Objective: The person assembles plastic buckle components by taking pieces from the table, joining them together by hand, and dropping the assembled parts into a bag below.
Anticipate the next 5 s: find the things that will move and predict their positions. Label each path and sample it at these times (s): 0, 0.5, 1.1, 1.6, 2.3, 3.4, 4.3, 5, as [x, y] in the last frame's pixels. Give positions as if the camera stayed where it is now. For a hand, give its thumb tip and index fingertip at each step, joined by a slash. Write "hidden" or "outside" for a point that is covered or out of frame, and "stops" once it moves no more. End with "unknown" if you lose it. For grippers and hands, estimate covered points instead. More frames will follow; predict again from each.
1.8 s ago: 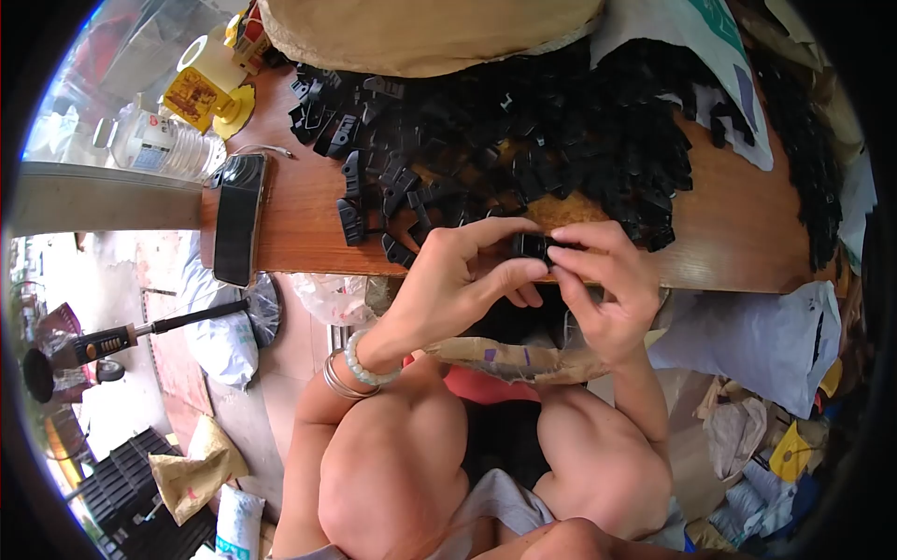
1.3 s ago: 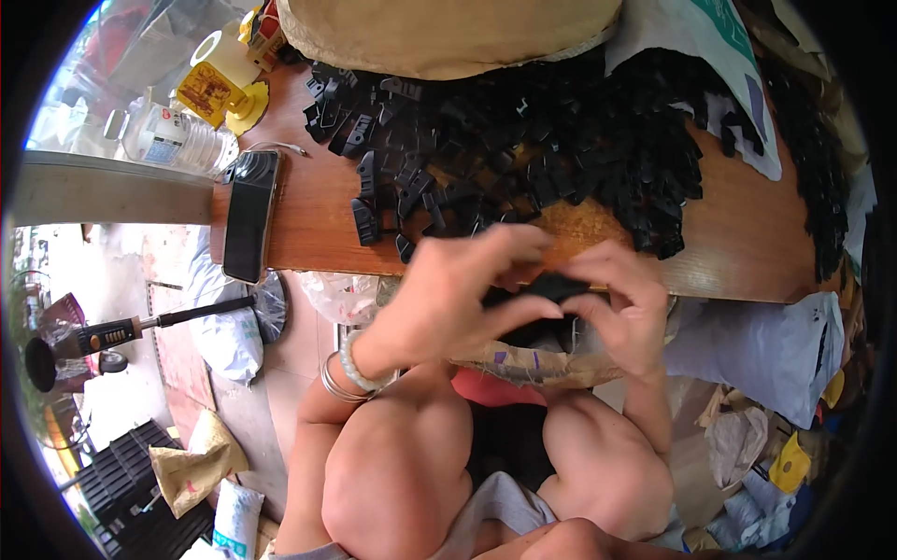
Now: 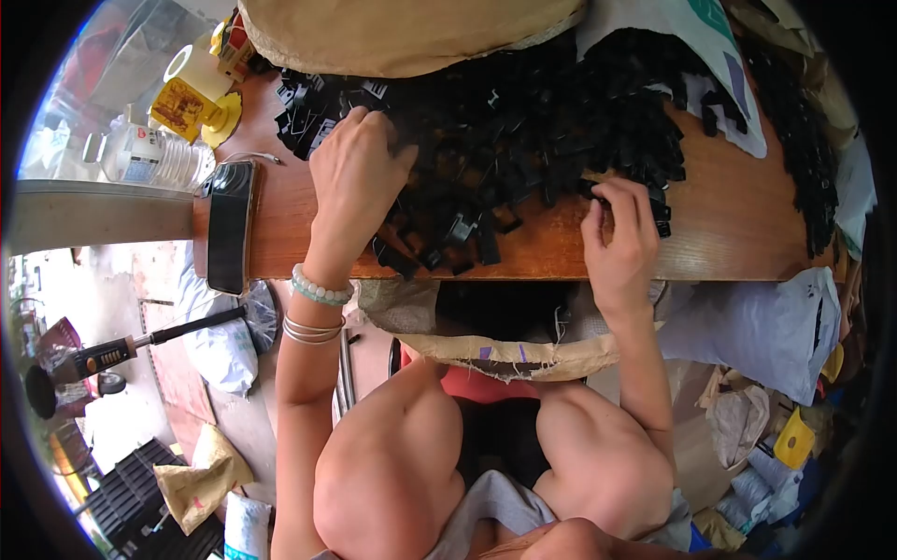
black buckle frame: hidden hidden [509, 210] [528, 230] [533, 261] hidden hidden hidden
black buckle insert: [596, 196] [580, 199] [563, 223] [559, 239] [553, 258] hidden hidden hidden
black buckle frame: hidden hidden hidden hidden hidden [483, 280] [534, 296] hidden
black buckle insert: hidden hidden hidden [634, 212] [634, 212] [592, 235] [557, 290] hidden
left hand: [405, 147]/[384, 141] [375, 97]/[376, 83] [517, 226]/[530, 154] [529, 265]/[518, 207] [538, 284]/[540, 233] [495, 304]/[490, 246] [534, 321]/[543, 259] [468, 259]/[444, 228]
right hand: [599, 203]/[598, 188] [585, 214]/[590, 197] [574, 244]/[582, 221] [562, 263]/[573, 224] [544, 272]/[549, 236] [591, 255]/[600, 226] [542, 315]/[556, 236] [602, 240]/[603, 223]

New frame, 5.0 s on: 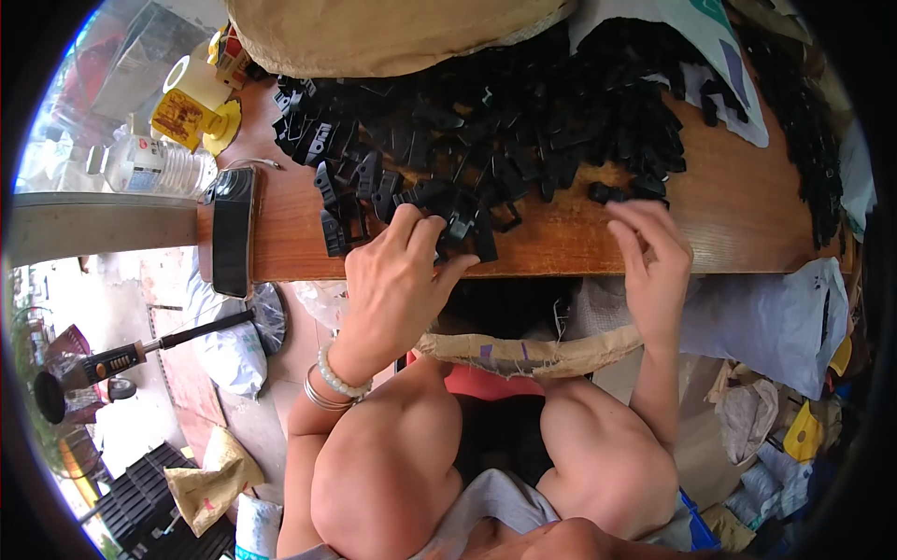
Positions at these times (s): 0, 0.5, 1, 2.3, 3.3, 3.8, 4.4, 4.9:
black buckle frame: [451, 232] [457, 196] [511, 237] hidden hidden hidden hidden hidden
black buckle insert: [607, 193] [606, 195] [536, 245] hidden hidden hidden hidden hidden
black buckle frame: hidden hidden hidden [494, 232] [522, 238] [529, 251] hidden hidden
black buckle insert: hidden hidden [651, 202] [647, 200] [547, 239] [549, 247] hidden hidden
black buckle frame: hidden hidden hidden hidden hidden [489, 192] [504, 206] [509, 197]
black buckle insert: hidden hidden hidden hidden [650, 187] [650, 187] [650, 187] [628, 205]
left hand: [465, 258]/[440, 227] [463, 210]/[462, 197] [505, 215]/[509, 197] [476, 237]/[494, 215] [515, 255]/[512, 208] [530, 271]/[538, 226] [492, 222]/[497, 202] [496, 217]/[499, 195]
right hand: [599, 235]/[601, 218] [604, 203]/[617, 176] [537, 264]/[553, 251] [655, 215]/[655, 204] [545, 253]/[549, 216] [542, 260]/[545, 206] [581, 269]/[577, 264] [627, 214]/[635, 193]

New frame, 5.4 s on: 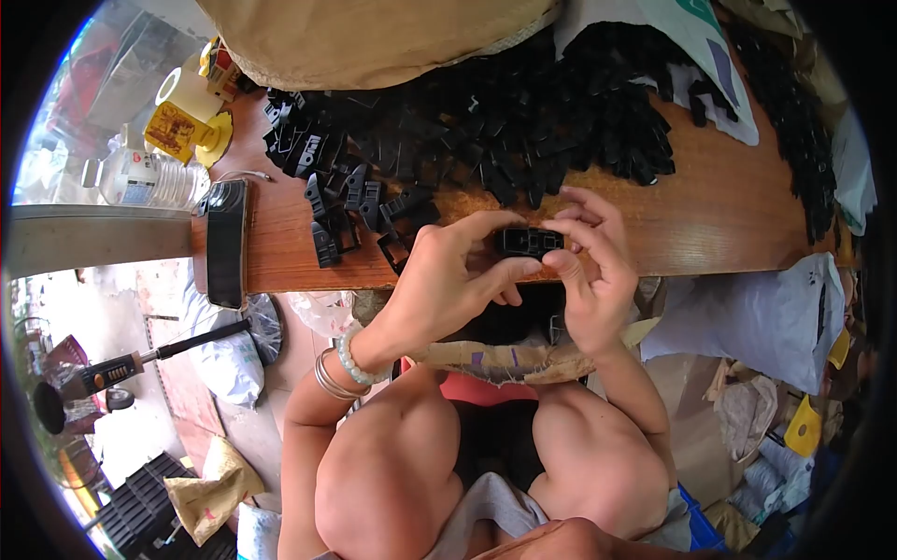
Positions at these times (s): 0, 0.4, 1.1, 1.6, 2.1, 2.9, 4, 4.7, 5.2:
black buckle frame: hidden hidden [498, 205] [492, 222] [523, 253] hidden hidden hidden hidden
black buckle insert: hidden hidden hidden [625, 208] [544, 252] hidden hidden hidden hidden
black buckle frame: hidden hidden hidden hidden hidden hidden [468, 261] [388, 224] [435, 283]
left hand: [523, 268]/[517, 227] [519, 268]/[525, 225] [487, 212]/[490, 185] [492, 245]/[490, 201] [527, 277]/[526, 236] [479, 305]/[480, 237] [469, 294]/[461, 248] [236, 124]/[231, 112] [434, 301]/[441, 287]
right hand: [536, 254]/[542, 224] [537, 268]/[538, 237] [619, 193]/[623, 157] [637, 225]/[632, 190] [553, 268]/[556, 233] [541, 318]/[532, 288] [775, 450]/[774, 446] [716, 338]/[710, 319] [547, 204]/[563, 165]

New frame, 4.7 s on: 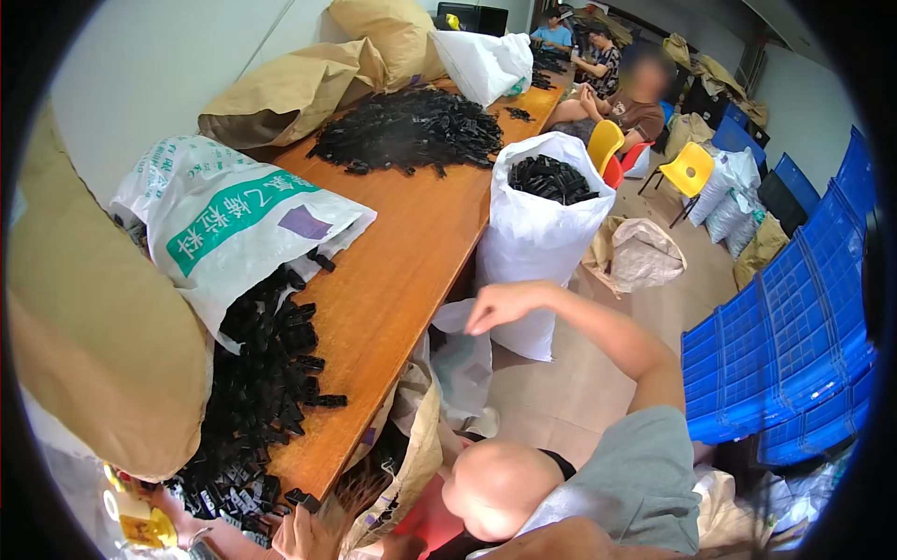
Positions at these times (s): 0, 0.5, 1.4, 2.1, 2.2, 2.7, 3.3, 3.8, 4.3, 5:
black buckle frame: [301, 500] [295, 507] [307, 469] [300, 486] [302, 485] hidden hidden hidden hidden hidden
black buckle insert: hidden hidden [316, 428] [305, 479] [304, 475] hidden hidden hidden hidden hidden
black buckle frame: hidden hidden hidden hidden hidden [261, 477] [292, 464] [301, 467] hidden hidden
black buckle insert: hidden hidden hidden hidden hidden [296, 399] [304, 440] [308, 457] hidden hidden
left hand: [166, 510]/[156, 504] [305, 514]/[298, 506] [313, 477]/[294, 463] [313, 484]/[301, 473] [310, 487]/[289, 475] [275, 488]/[268, 488] [302, 466]/[279, 452] [310, 469]/[299, 456] [312, 501]/[292, 495] [296, 498]/[281, 497]
right hand: [473, 336]/[465, 330] [302, 423]/[285, 401] [326, 434]/[308, 419] [315, 478]/[285, 471] [311, 479]/[288, 464] [306, 410]/[295, 399] [320, 442]/[314, 434] [317, 461]/[303, 460] [332, 470]/[316, 467] [314, 422]/[293, 408]

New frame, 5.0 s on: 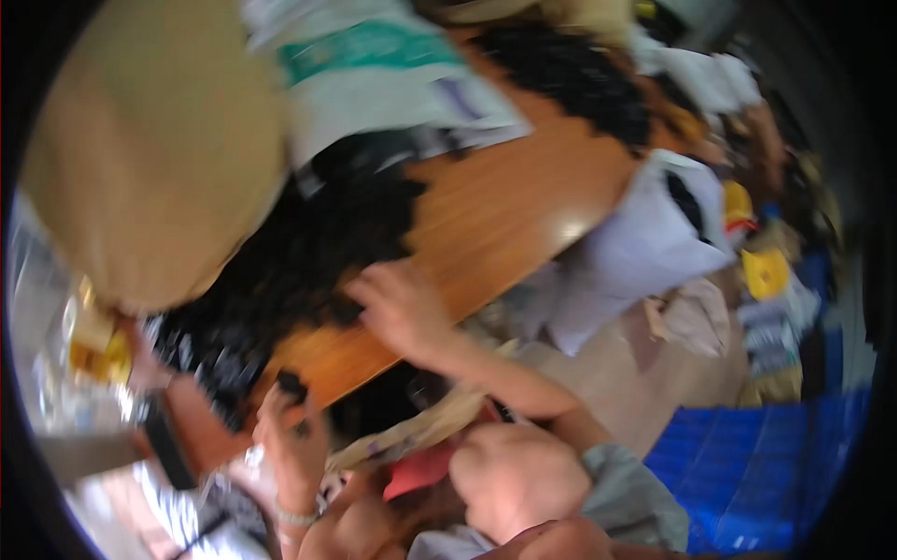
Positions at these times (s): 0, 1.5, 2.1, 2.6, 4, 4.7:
black buckle frame: [290, 385] [332, 391] [347, 387] [335, 390] hidden hidden
black buckle insert: hidden hidden [329, 312] [329, 312] [331, 316] [346, 344]
left hand: [305, 396]/[289, 390] [334, 400]/[320, 377] [347, 401]/[330, 375] [346, 403]/[333, 379] [287, 378]/[230, 341] [295, 357]/[287, 331]
right hand: [369, 315]/[357, 289] [371, 317]/[355, 300] [356, 378]/[345, 361] [357, 391]/[342, 372] [358, 314]/[331, 299] [361, 342]/[352, 324]

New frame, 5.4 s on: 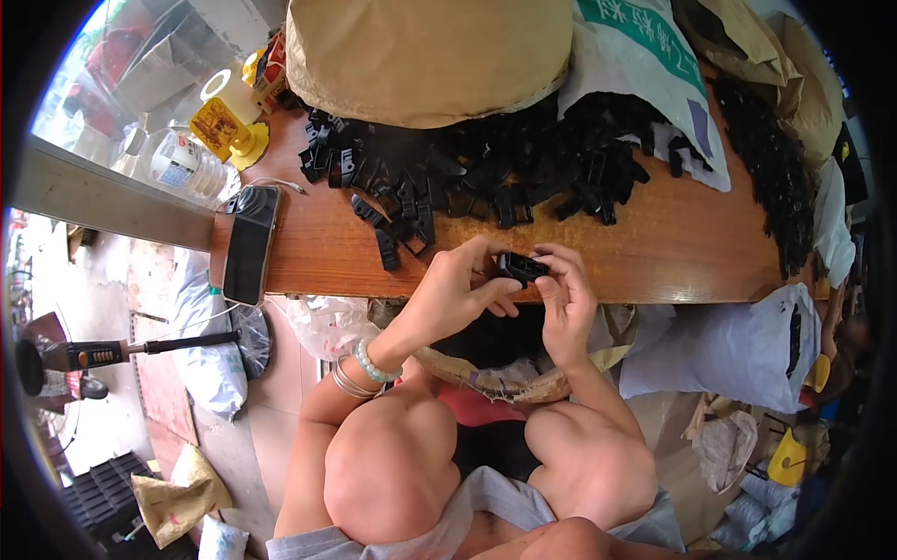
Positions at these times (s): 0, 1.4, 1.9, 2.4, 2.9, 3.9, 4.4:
black buckle frame: hidden [422, 235] [427, 232] [403, 233] [508, 271] hidden hidden
black buckle insert: hidden [559, 223] [549, 237] [560, 233] [550, 261] hidden hidden
black buckle frame: hidden hidden hidden hidden hidden [549, 294] [519, 268]
black buckle insert: hidden hidden hidden hidden hidden [553, 227] [544, 259]
left hand: [511, 279]/[510, 256] [411, 265]/[416, 260] [408, 238]/[417, 225] [404, 208]/[401, 204] [503, 279]/[508, 260] [525, 325]/[546, 301] [525, 280]/[521, 256]
right hand: [534, 273]/[535, 259] [575, 235]/[568, 207] [545, 262]/[545, 226] [535, 263]/[544, 250] [555, 274]/[561, 251] [558, 236]/[558, 218] [558, 263]/[561, 237]

